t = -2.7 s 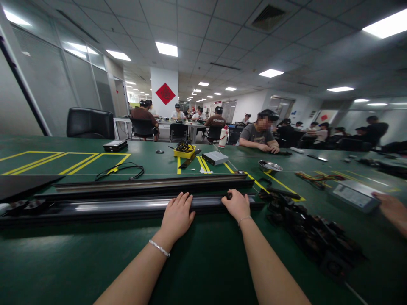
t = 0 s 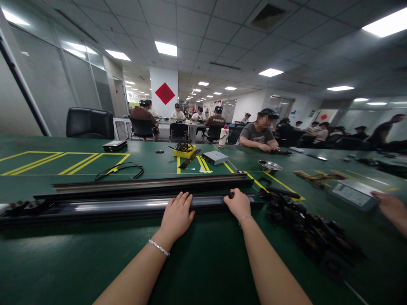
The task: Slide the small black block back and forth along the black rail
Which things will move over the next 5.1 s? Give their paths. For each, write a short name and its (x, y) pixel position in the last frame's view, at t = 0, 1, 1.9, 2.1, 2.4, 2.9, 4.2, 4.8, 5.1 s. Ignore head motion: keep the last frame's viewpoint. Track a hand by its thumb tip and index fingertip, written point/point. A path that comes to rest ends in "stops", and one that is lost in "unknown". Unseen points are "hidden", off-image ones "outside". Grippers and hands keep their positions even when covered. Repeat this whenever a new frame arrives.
small black block: (231, 195) (232, 196) (234, 195) (235, 195) (235, 195) (237, 196) (239, 196) stops
right hand: (228, 196)/(230, 194) (229, 196)/(229, 193) (229, 197)/(231, 194) (230, 197)/(231, 193) (231, 197)/(232, 193) (232, 197)/(233, 194) (235, 196)/(238, 192) stops

